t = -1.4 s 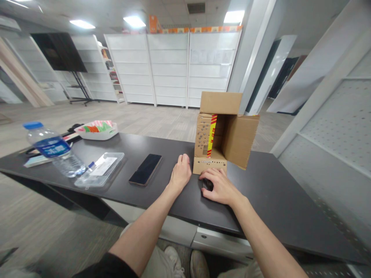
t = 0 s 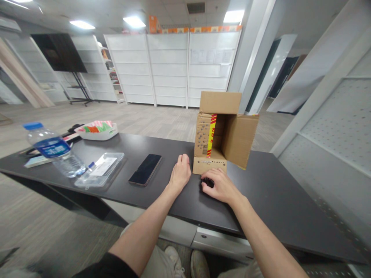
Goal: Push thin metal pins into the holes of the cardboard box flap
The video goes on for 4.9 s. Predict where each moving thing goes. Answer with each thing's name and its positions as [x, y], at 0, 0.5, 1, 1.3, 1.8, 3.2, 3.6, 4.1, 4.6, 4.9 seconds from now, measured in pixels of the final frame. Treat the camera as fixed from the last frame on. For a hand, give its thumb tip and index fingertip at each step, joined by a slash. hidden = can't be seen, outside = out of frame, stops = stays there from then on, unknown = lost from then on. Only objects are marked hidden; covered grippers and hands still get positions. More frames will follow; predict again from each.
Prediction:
thin dark metal pin: hidden hidden hidden [207, 175] [208, 168] [216, 161] [214, 161] [213, 161] stops
right hand: [204, 184]/[201, 182] [203, 179]/[201, 182] [206, 173]/[204, 177] [207, 171]/[205, 175] [213, 165]/[209, 169] [221, 161]/[217, 161] [220, 161]/[217, 161] [218, 161]/[215, 161] [215, 160]/[212, 160] [214, 160]/[211, 161]

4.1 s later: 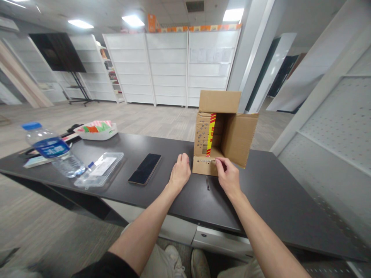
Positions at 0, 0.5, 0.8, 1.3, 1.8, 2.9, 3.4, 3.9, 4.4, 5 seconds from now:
thin dark metal pin: [208, 184] [208, 184] [208, 184] [208, 184] [208, 184] hidden hidden hidden hidden [206, 170]
right hand: [217, 161]/[214, 160] [214, 159]/[212, 159] [213, 160]/[211, 160] [213, 160]/[210, 161] [214, 162]/[211, 162] [208, 184]/[204, 183] [209, 183]/[204, 183] [208, 183]/[204, 184] [207, 183]/[203, 186] [209, 172]/[208, 173]

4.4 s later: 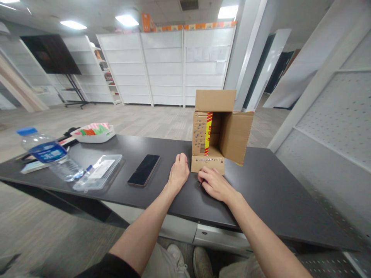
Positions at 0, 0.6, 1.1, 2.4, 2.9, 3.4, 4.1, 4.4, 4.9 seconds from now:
thin dark metal pin: hidden [204, 169] [216, 160] [211, 159] stops
right hand: [206, 182]/[201, 185] [208, 171]/[206, 172] [217, 160]/[218, 160] [214, 160]/[211, 158] [214, 160]/[209, 156] [213, 160]/[209, 157] [212, 162]/[209, 161] stops

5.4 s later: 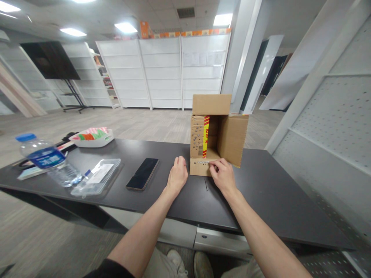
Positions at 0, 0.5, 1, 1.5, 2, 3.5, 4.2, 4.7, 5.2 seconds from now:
thin dark metal pin: [206, 185] [206, 185] [206, 185] [206, 185] [206, 185] hidden hidden hidden [210, 173]
right hand: [212, 165]/[208, 164] [211, 165]/[207, 165] [211, 166]/[207, 165] [211, 166]/[207, 165] [211, 167]/[207, 168] [213, 186]/[200, 184] [210, 188]/[205, 189] [208, 186]/[206, 187] [211, 174]/[211, 175]

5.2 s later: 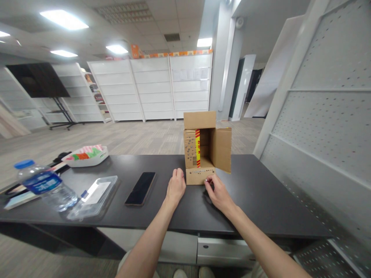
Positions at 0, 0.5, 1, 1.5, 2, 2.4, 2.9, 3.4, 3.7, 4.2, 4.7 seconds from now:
thin dark metal pin: [205, 181] [208, 172] [207, 171] [205, 172] [205, 172] [204, 171] stops
right hand: [206, 182]/[206, 183] [208, 174]/[206, 172] [209, 172]/[207, 171] [208, 173]/[205, 173] [208, 173]/[205, 173] [207, 171]/[204, 169] stops

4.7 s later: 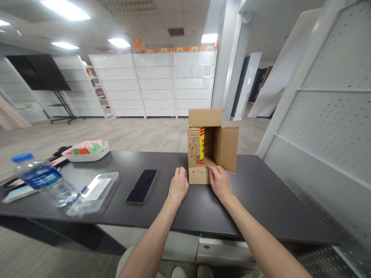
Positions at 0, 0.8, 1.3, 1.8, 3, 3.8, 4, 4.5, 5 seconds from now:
right hand: [211, 171]/[207, 168] [211, 171]/[209, 172] [213, 173]/[210, 170] [213, 173]/[210, 172] [197, 177]/[193, 171] [199, 177]/[196, 172] [199, 176]/[197, 172] [200, 176]/[198, 173] [198, 177]/[195, 173]

